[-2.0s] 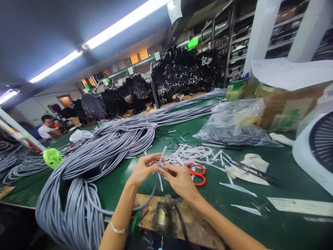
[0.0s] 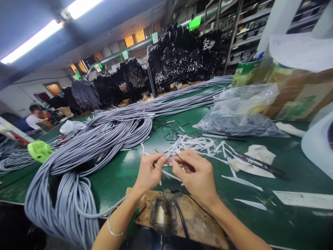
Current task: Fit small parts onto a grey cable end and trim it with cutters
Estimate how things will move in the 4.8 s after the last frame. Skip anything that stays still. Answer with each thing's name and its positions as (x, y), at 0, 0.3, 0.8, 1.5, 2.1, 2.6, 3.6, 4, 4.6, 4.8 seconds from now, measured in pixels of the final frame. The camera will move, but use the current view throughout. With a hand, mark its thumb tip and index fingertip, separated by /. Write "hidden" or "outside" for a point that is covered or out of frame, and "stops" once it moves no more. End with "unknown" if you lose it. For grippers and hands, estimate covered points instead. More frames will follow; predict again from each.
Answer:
grey cable with stripped end: (160, 164) (158, 163) (158, 163) (159, 167) (157, 161) (165, 166) (158, 158) (165, 165) (155, 154) (151, 151)
left hand: (167, 156)/(167, 167) (162, 153)/(158, 167) (163, 153)/(157, 167) (170, 168)/(168, 176) (163, 159)/(164, 168) (173, 167)/(178, 167) (163, 156)/(166, 160) (169, 168)/(172, 171) (159, 151)/(158, 155) (158, 151)/(156, 148)
right hand: (173, 159)/(172, 165) (169, 159)/(167, 170) (167, 160)/(170, 175) (200, 137)/(209, 155) (169, 155)/(173, 164) (176, 153)/(181, 161) (172, 155)/(173, 164) (173, 155)/(181, 165) (160, 171)/(166, 183) (172, 174)/(169, 172)

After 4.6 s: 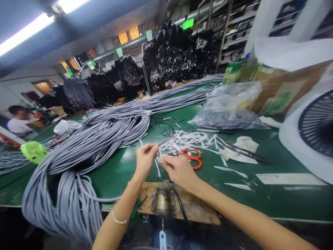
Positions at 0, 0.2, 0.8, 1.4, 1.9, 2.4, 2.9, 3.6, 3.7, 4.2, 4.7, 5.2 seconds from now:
grey cable with stripped end: (155, 148) (151, 146) (153, 150) (156, 152) (157, 154) (158, 154) (155, 156) (160, 157) (161, 156) (149, 151) (152, 156) (147, 149)
red-handled scissors: (189, 158) (189, 158) (182, 154) (178, 158) (180, 160) (177, 144) (175, 149) (181, 147) (182, 147) (174, 160) (177, 166) (182, 151)
left hand: (159, 145)/(158, 149) (157, 146)/(155, 143) (158, 144)/(159, 152) (162, 148)/(164, 156) (164, 149)/(163, 156) (171, 152)/(166, 154) (159, 147)/(160, 148) (167, 151)/(165, 152) (169, 155)/(166, 153) (154, 150)/(153, 158) (154, 157)/(161, 163) (157, 144)/(156, 146)
right hand: (160, 163)/(166, 174) (171, 167)/(168, 165) (178, 150)/(178, 148) (172, 152)/(177, 153) (173, 154)/(181, 161) (166, 144)/(172, 145) (162, 149)/(171, 151) (165, 146)/(176, 148) (166, 146)/(176, 147) (162, 158)/(172, 159) (172, 160)/(176, 165) (174, 146)/(189, 157)

